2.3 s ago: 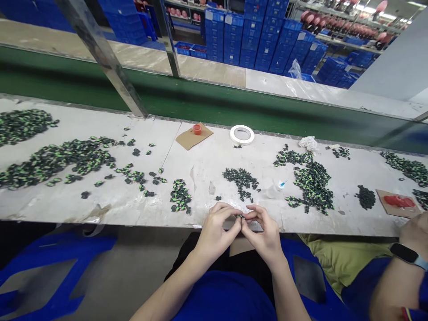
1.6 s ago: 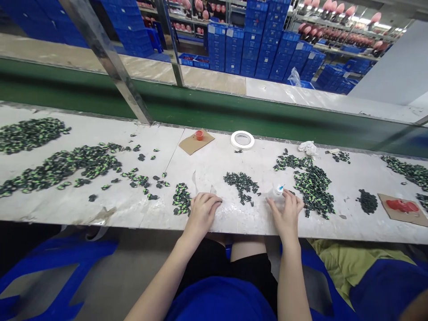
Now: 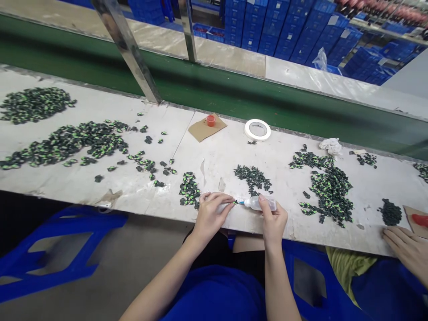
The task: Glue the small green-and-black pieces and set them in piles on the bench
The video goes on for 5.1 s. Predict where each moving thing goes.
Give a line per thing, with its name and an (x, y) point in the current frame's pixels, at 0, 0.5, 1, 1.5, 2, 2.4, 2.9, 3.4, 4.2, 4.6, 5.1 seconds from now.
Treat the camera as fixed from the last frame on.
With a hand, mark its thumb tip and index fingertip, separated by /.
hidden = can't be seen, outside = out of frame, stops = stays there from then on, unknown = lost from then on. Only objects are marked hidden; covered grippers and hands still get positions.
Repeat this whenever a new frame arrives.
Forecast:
clear glue bottle with blue tip: (259, 203) (260, 204) (261, 204) (290, 200) (294, 201) (291, 199) stops
small green-and-black piece: (235, 202) (236, 201) (236, 201) (238, 202) (237, 202) (237, 202) (236, 202) (240, 204) (251, 213) (252, 216) (254, 218)
tiny black insert: hidden hidden hidden hidden hidden hidden (252, 204) (245, 205) (254, 214) (254, 217) (256, 218)
left hand: (232, 203)/(233, 202) (232, 202)/(233, 202) (233, 203)/(234, 202) (236, 203)/(237, 201) (237, 176)/(239, 175) (245, 195)/(253, 196) (234, 205)/(240, 194) (235, 203)/(241, 203) (248, 217)/(253, 215) (249, 219)/(255, 219) (252, 222)/(255, 220)
right hand: (261, 197)/(258, 203) (261, 197)/(258, 203) (262, 196)/(259, 206) (286, 202)/(293, 202) (287, 206)/(318, 205) (264, 211)/(266, 204) (254, 205)/(251, 205) (246, 205)/(243, 207) (256, 220)/(255, 221) (255, 220)/(259, 206) (254, 224)/(259, 214)

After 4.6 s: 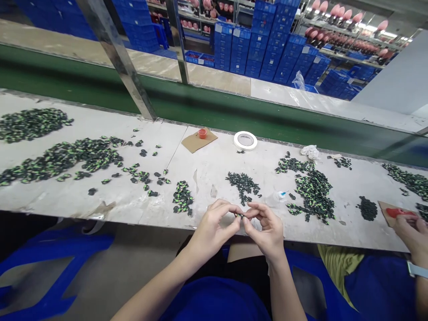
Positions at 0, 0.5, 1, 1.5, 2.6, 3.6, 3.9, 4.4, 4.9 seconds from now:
clear glue bottle with blue tip: (276, 198) (276, 198) (276, 198) (283, 203) (252, 207) (253, 207) (253, 207) (279, 203) (284, 207)
small green-and-black piece: hidden hidden hidden (206, 189) (229, 207) (229, 208) stops
left hand: (238, 217)/(243, 217) (242, 222)/(244, 220) (184, 187)/(188, 186) (201, 188)/(204, 192) (226, 209)/(227, 206) (226, 208)/(227, 206) (225, 209)/(227, 206) (225, 210)/(228, 208) (242, 202)/(242, 203)
right hand: (243, 218)/(246, 206) (243, 223)/(247, 214) (285, 206)/(294, 198) (272, 201)/(280, 199) (253, 201)/(253, 212) (252, 200)/(252, 211) (253, 200)/(253, 210) (273, 203)/(280, 203) (270, 206)/(293, 198)

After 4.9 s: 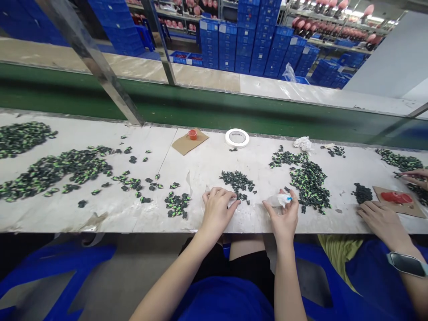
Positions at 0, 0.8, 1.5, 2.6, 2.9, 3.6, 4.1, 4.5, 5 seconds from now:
clear glue bottle with blue tip: (280, 201) (278, 199) (278, 199) (278, 199) (278, 199) (278, 199) (272, 203) (248, 203) (244, 200)
small green-and-black piece: (227, 209) (230, 210) (237, 214) (224, 211) (243, 218) hidden hidden hidden hidden
tiny black insert: hidden (238, 208) (238, 212) (225, 210) (244, 218) hidden hidden hidden hidden
left hand: (237, 200)/(237, 201) (224, 212)/(229, 212) (235, 216)/(239, 213) (218, 212)/(222, 207) (214, 221)/(216, 210) (177, 196)/(193, 196) (220, 201)/(224, 202) (217, 203)/(220, 196) (218, 202)/(220, 196)
right hand: (266, 201)/(288, 191) (242, 208)/(239, 208) (240, 215)/(239, 215) (224, 215)/(231, 199) (245, 224)/(251, 210) (271, 205)/(285, 192) (264, 207)/(272, 206) (249, 197)/(248, 204) (244, 195)/(243, 200)

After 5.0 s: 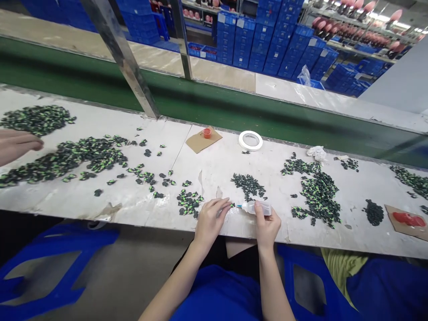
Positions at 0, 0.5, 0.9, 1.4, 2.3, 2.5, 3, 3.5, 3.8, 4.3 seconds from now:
clear glue bottle with blue tip: (257, 208) (256, 207) (256, 207) (255, 207) (284, 201) stops
small green-and-black piece: (233, 204) (232, 204) (233, 205) (232, 205) (233, 206) (233, 206) (241, 212) (238, 205) (242, 211) (255, 218)
tiny black insert: hidden hidden hidden hidden hidden hidden (244, 213) (242, 208) (244, 212) (258, 220)
left hand: (228, 205)/(231, 200) (229, 206)/(232, 202) (229, 206)/(232, 202) (229, 205)/(232, 203) (231, 181)/(236, 184) (234, 192)/(241, 194) (239, 213)/(244, 214) (233, 208)/(238, 207) (239, 213)/(243, 212) (253, 226)/(259, 222)
right hand: (256, 202)/(254, 207) (255, 201)/(253, 206) (256, 201)/(254, 206) (255, 201)/(253, 206) (275, 199)/(291, 194) (270, 206)/(303, 204) (247, 213)/(245, 212) (246, 210)/(243, 210) (248, 214)/(247, 215) (259, 228)/(257, 223)

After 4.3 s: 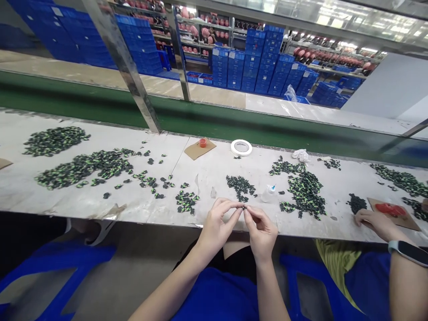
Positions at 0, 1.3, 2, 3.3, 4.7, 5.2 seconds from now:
clear glue bottle with blue tip: (268, 193) (268, 193) (268, 193) (251, 207) (250, 206) (272, 197)
small green-and-black piece: hidden hidden (197, 196) (231, 208) stops
left hand: (240, 210)/(245, 207) (238, 214)/(241, 212) (200, 196)/(204, 194) (228, 209)/(230, 207) (229, 208)/(230, 207) (229, 206)/(230, 204)
right hand: (245, 213)/(244, 210) (240, 215)/(242, 207) (285, 207)/(293, 206) (252, 202)/(252, 209) (250, 201)/(250, 207) (267, 199)/(276, 199)

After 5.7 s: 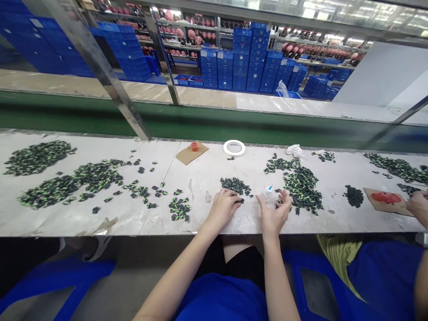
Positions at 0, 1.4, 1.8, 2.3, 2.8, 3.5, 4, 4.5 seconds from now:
clear glue bottle with blue tip: (269, 197) (264, 195) (264, 195) (264, 195) (264, 195) (264, 195) (261, 201) (245, 213)
small green-and-black piece: hidden (227, 213) (229, 214) (233, 218) (233, 226) hidden hidden hidden
tiny black insert: hidden (232, 212) (230, 212) (234, 217) (234, 225) hidden hidden hidden
left hand: (238, 204)/(241, 203) (223, 211)/(227, 213) (228, 214)/(228, 214) (229, 221)/(232, 218) (231, 228)/(232, 223) (185, 197)/(188, 199) (219, 212)/(222, 212) (220, 215)/(222, 210)
right hand: (260, 197)/(281, 192) (233, 212)/(230, 214) (231, 213)/(229, 214) (235, 223)/(239, 206) (232, 228)/(238, 219) (263, 201)/(275, 192) (254, 205)/(262, 205) (244, 207)/(246, 217)

